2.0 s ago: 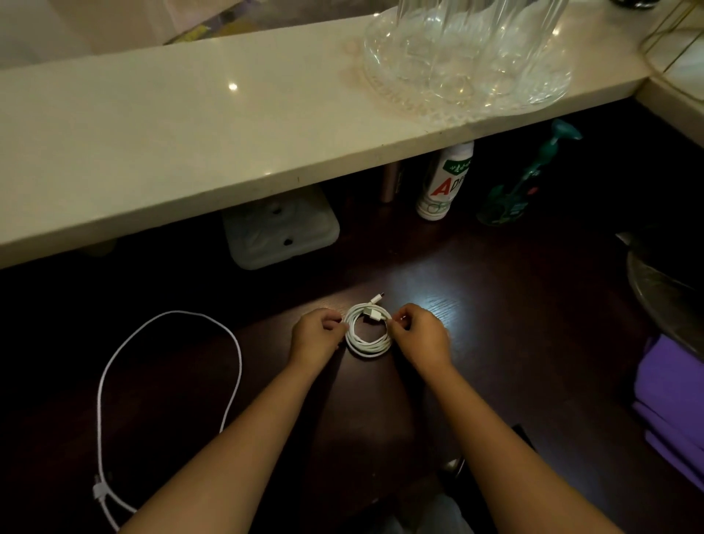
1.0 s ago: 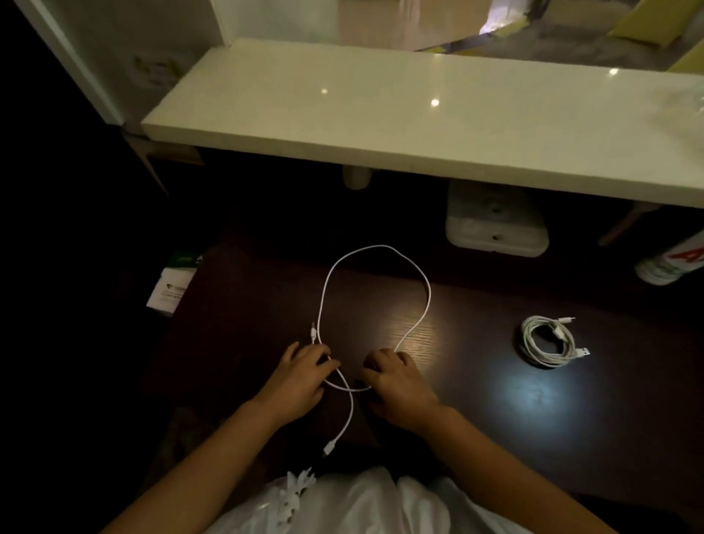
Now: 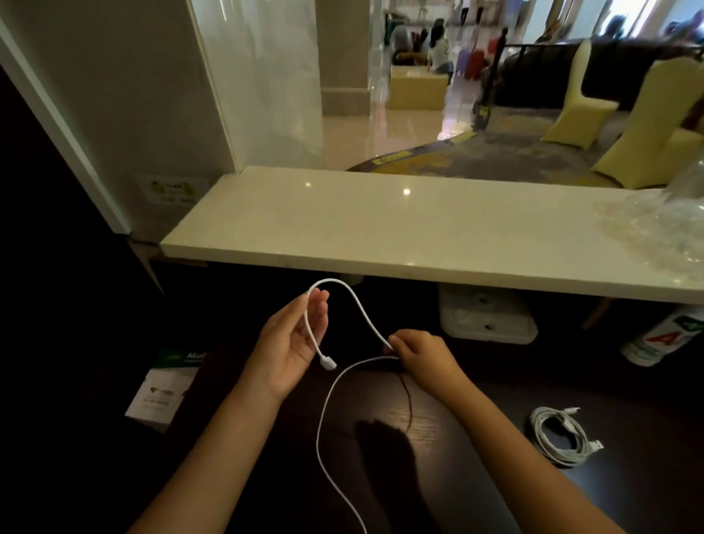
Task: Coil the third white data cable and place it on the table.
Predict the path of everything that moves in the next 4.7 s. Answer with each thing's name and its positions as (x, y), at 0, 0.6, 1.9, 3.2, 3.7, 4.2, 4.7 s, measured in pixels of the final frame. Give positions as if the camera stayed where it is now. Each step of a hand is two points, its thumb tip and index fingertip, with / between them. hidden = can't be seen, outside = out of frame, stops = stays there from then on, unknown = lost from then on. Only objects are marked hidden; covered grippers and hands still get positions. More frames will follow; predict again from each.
white data cable: (357, 319) (346, 345) (372, 369) (373, 356) (322, 306) (355, 373) (350, 350)
left hand: (308, 296)/(322, 292) (357, 315)/(370, 342) (339, 328)/(362, 354) (362, 344)/(371, 350) (307, 296)/(325, 288) (342, 348)/(366, 363) (330, 332)/(351, 328)
right hand: (389, 338)/(387, 355) (353, 330)/(354, 319) (382, 337)/(387, 343) (374, 318)/(375, 317) (387, 386)/(384, 384) (355, 333)/(369, 330) (359, 306)/(363, 331)

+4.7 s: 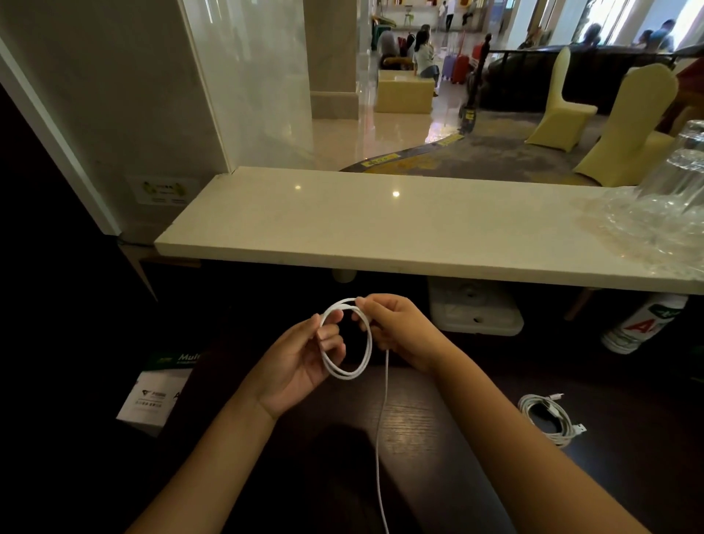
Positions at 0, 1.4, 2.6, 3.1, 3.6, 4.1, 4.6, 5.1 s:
white data cable: (345, 339) (342, 350) (366, 341) (328, 307) (323, 317) (349, 349) (356, 377) (350, 354)
left hand: (327, 320)/(346, 317) (345, 334)/(353, 354) (339, 320)/(352, 331) (305, 295)/(311, 296) (308, 304)/(321, 310) (350, 335)/(361, 356) (355, 351)/(356, 370) (336, 328)/(337, 339)
right hand: (354, 298)/(357, 320) (348, 339)/(361, 328) (382, 323)/(383, 337) (387, 339)/(379, 336) (362, 359)/(359, 355) (341, 354)/(343, 325) (364, 345)/(352, 344) (351, 326)/(348, 321)

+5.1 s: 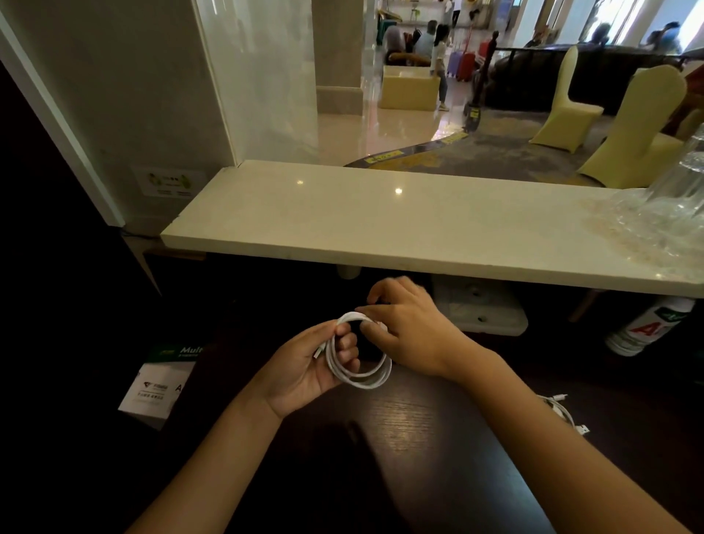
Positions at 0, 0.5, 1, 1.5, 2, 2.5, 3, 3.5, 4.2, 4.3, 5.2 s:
white data cable: (359, 351) (357, 349) (364, 350) (357, 333) (357, 318) (356, 309) (365, 361) (374, 396) (408, 368) (418, 373) (565, 412)
left hand: (347, 325)/(347, 335) (344, 318)/(350, 334) (348, 320)/(354, 337) (343, 307)/(351, 314) (341, 294)/(358, 302) (337, 292)/(346, 301) (358, 311)/(363, 328) (377, 358)/(379, 372) (398, 351)/(409, 335) (405, 355)/(414, 338) (538, 403)/(540, 386)
right hand: (361, 322)/(356, 317) (363, 329)/(364, 335) (358, 345)/(367, 344) (373, 309)/(366, 309) (363, 323)/(376, 304) (362, 335)/(360, 339) (375, 330)/(376, 323) (383, 361)/(376, 359) (431, 347)/(417, 340) (438, 354)/(427, 346) (578, 408)/(582, 401)

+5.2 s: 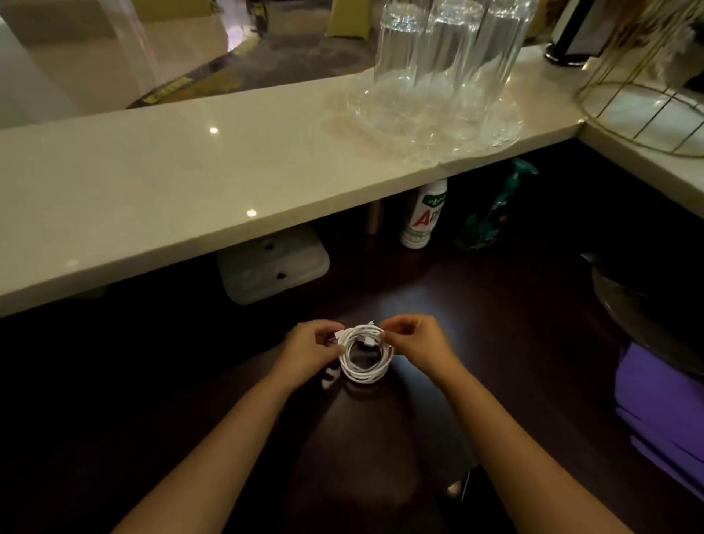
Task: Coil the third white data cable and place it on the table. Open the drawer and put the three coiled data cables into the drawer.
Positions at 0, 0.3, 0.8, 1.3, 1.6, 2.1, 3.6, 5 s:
left hand: (343, 351)/(343, 330) (350, 351)/(350, 330) (350, 350)/(346, 334) (355, 351)/(349, 333) (335, 344)/(324, 316) (173, 482)/(146, 437) outside outside
right hand: (377, 337)/(375, 333) (385, 336)/(382, 333) (381, 338)/(377, 333) (378, 339)/(376, 330) (357, 354)/(364, 332) (231, 459)/(227, 398) outside outside

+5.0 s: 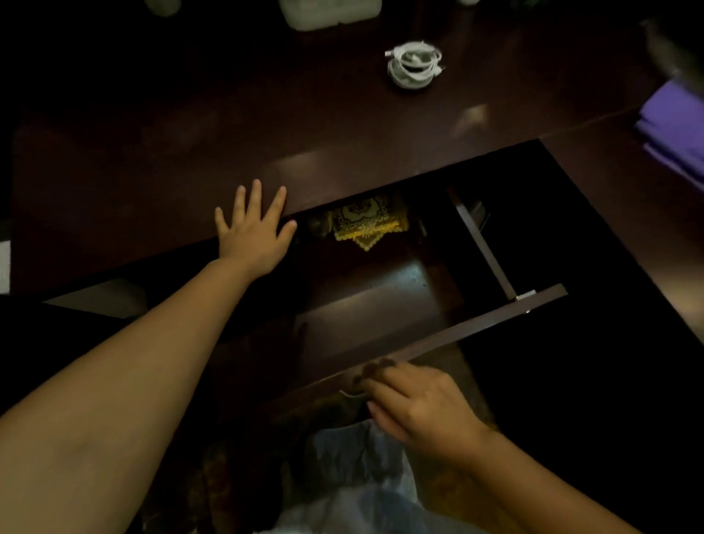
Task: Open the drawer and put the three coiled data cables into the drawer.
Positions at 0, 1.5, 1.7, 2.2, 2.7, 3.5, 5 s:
white data cable: (415, 62) (415, 61) (411, 69) (412, 81) (407, 78) (400, 84) (288, 318)
bundle of coiled white cables: (414, 69) (415, 68) (411, 75) (411, 88) (407, 85) (400, 90) (290, 321)
dark wooden drawer: (368, 308) (379, 326) stops
left hand: (293, 220)/(281, 187) (408, 49)/(378, 69) (411, 64)/(388, 73) (392, 80)/(399, 85) (394, 68)/(384, 64) (389, 78)/(373, 77) (273, 328)/(269, 321)
right hand: (370, 397)/(365, 386) (434, 46)/(436, 41) (429, 54)/(426, 62) (417, 73)/(421, 87) (411, 75)/(407, 81) (404, 78)/(402, 84) (296, 313)/(299, 311)

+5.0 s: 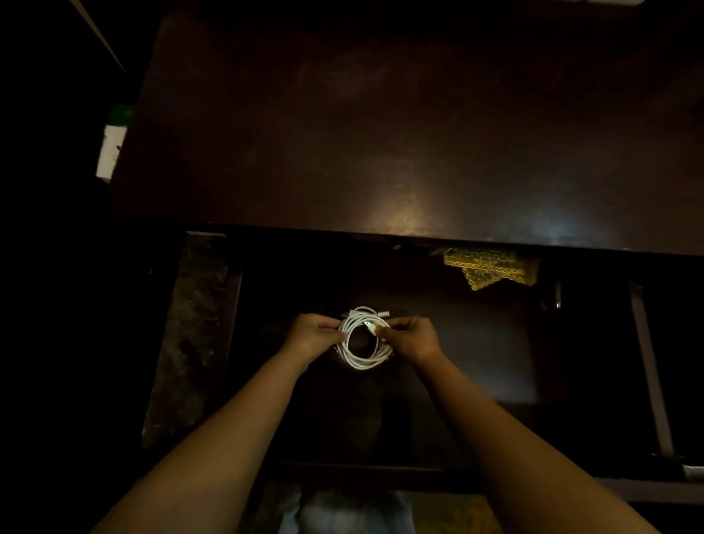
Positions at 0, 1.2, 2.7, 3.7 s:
white data cable: (363, 337) (368, 343) (377, 277) hidden
bundle of coiled white cables: (363, 340) (368, 346) (377, 279) hidden
dark wooden drawer: (424, 363) (424, 363) (422, 240) (404, 215)
left hand: (343, 339)/(339, 327) (352, 327)/(338, 298) (375, 358)/(367, 312) (390, 293)/(370, 245)
right hand: (372, 332)/(375, 330) (387, 333)/(394, 337) (426, 359)/(455, 321) (417, 287)/(450, 248)

